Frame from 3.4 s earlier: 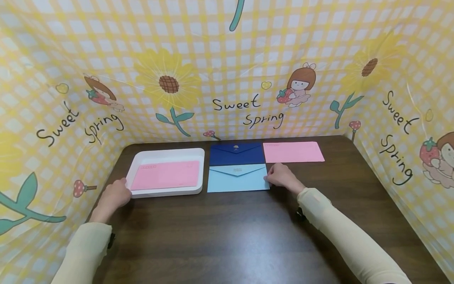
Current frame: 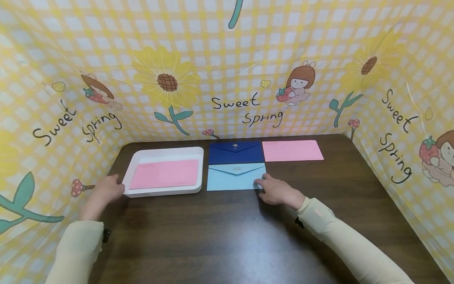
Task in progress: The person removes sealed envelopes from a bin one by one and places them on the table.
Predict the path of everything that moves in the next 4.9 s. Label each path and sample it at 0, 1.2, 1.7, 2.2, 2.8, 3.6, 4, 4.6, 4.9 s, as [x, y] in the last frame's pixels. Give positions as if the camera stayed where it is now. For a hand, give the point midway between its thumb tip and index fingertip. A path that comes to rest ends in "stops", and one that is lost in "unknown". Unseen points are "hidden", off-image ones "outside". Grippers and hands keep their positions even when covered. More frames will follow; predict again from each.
left hand: [113, 179] [119, 161] [128, 161] [133, 164] [138, 170] [133, 171] [132, 171] [135, 172] [136, 171]
right hand: [249, 188] [218, 161] [196, 162] [185, 168] [181, 172] stops

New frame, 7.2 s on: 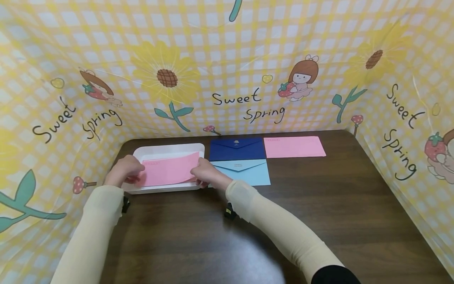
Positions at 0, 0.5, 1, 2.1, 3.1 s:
right hand: [186, 169] [188, 173] [188, 172] [193, 172] [198, 169]

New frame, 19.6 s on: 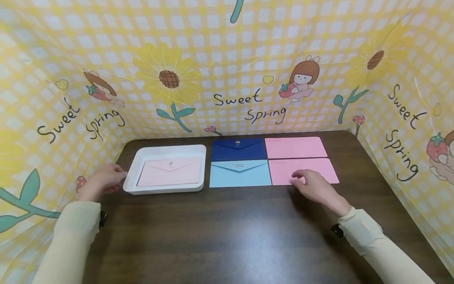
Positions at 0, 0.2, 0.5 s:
right hand: [283, 178] [278, 174] [268, 171]

